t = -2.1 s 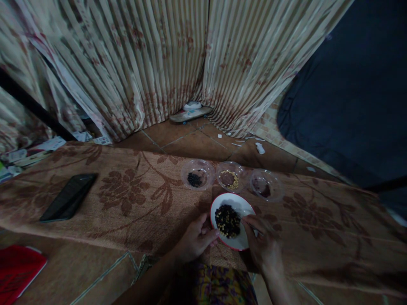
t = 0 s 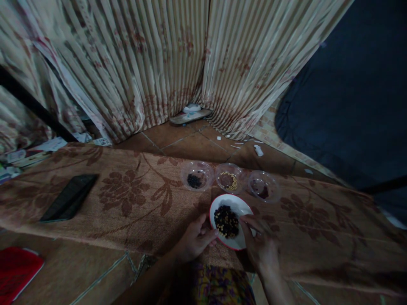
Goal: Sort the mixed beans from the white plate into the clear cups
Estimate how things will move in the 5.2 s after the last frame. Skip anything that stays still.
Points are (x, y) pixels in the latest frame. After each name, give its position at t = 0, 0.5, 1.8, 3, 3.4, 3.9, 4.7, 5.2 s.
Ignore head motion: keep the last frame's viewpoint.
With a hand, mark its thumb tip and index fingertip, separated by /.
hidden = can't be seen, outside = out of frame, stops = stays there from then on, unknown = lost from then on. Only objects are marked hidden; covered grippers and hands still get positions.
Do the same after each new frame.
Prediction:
metal tweezers: (248, 224) (246, 223) (257, 219) (252, 231) (252, 237) (244, 232) (245, 255) (264, 243)
right hand: (243, 222)/(240, 220) (242, 220)/(239, 219) (254, 221)/(251, 219) (247, 231)/(243, 230) (246, 235)/(243, 235) (242, 235)/(236, 231) (240, 253)/(234, 249) (261, 245)/(259, 239)

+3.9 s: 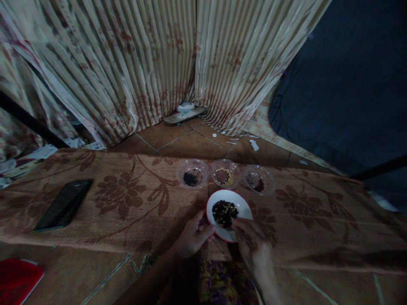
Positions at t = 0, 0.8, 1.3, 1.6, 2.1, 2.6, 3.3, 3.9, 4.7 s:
metal tweezers: (240, 225) (242, 247) (260, 234) (260, 238) (259, 236) (260, 237) (252, 243) (258, 238) (255, 236)
right hand: (238, 229)/(233, 226) (237, 246)/(232, 243) (258, 237)/(256, 231) (255, 239)/(253, 235) (256, 238)/(254, 234) (255, 238)/(255, 234) (248, 243)/(246, 239) (254, 239)/(254, 236) (251, 236)/(249, 233)

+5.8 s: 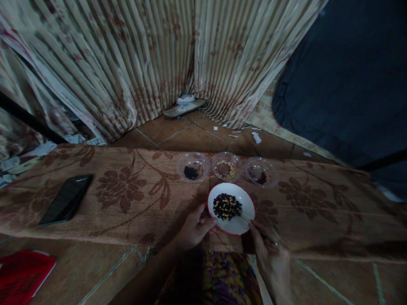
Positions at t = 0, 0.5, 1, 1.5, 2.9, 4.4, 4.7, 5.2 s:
metal tweezers: (256, 227) (257, 228) (260, 232) (259, 231) (293, 216) (257, 227) stops
right hand: (252, 227)/(250, 224) (253, 229)/(251, 225) (256, 232)/(254, 228) (254, 233)/(253, 228) (281, 211)/(280, 211) (252, 227)/(250, 225) stops

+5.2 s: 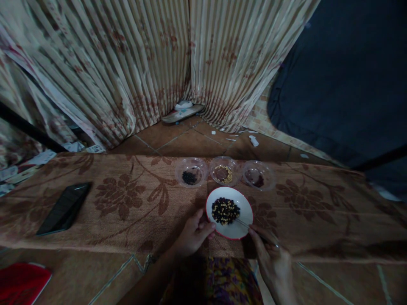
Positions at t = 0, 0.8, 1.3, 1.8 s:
metal tweezers: (256, 230) (287, 219) (259, 230) (258, 230)
right hand: (252, 232)/(249, 229) (274, 213)/(274, 216) (256, 230)/(251, 228) (255, 230)/(251, 228)

